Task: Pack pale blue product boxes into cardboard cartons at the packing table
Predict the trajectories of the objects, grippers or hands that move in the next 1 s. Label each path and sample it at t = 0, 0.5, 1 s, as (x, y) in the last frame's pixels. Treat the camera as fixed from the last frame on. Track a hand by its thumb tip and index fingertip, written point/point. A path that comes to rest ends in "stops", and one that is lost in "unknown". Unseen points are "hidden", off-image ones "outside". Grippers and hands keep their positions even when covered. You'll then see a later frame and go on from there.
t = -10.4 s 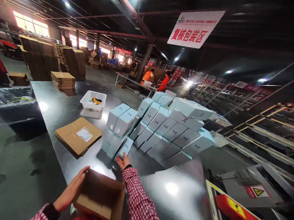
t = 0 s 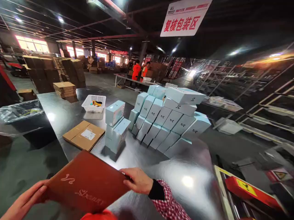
brown carton with printed logo: (86, 183) (100, 192) (112, 195)
right hand: (125, 181)/(117, 172) (116, 216)/(111, 197) (137, 189)/(131, 171)

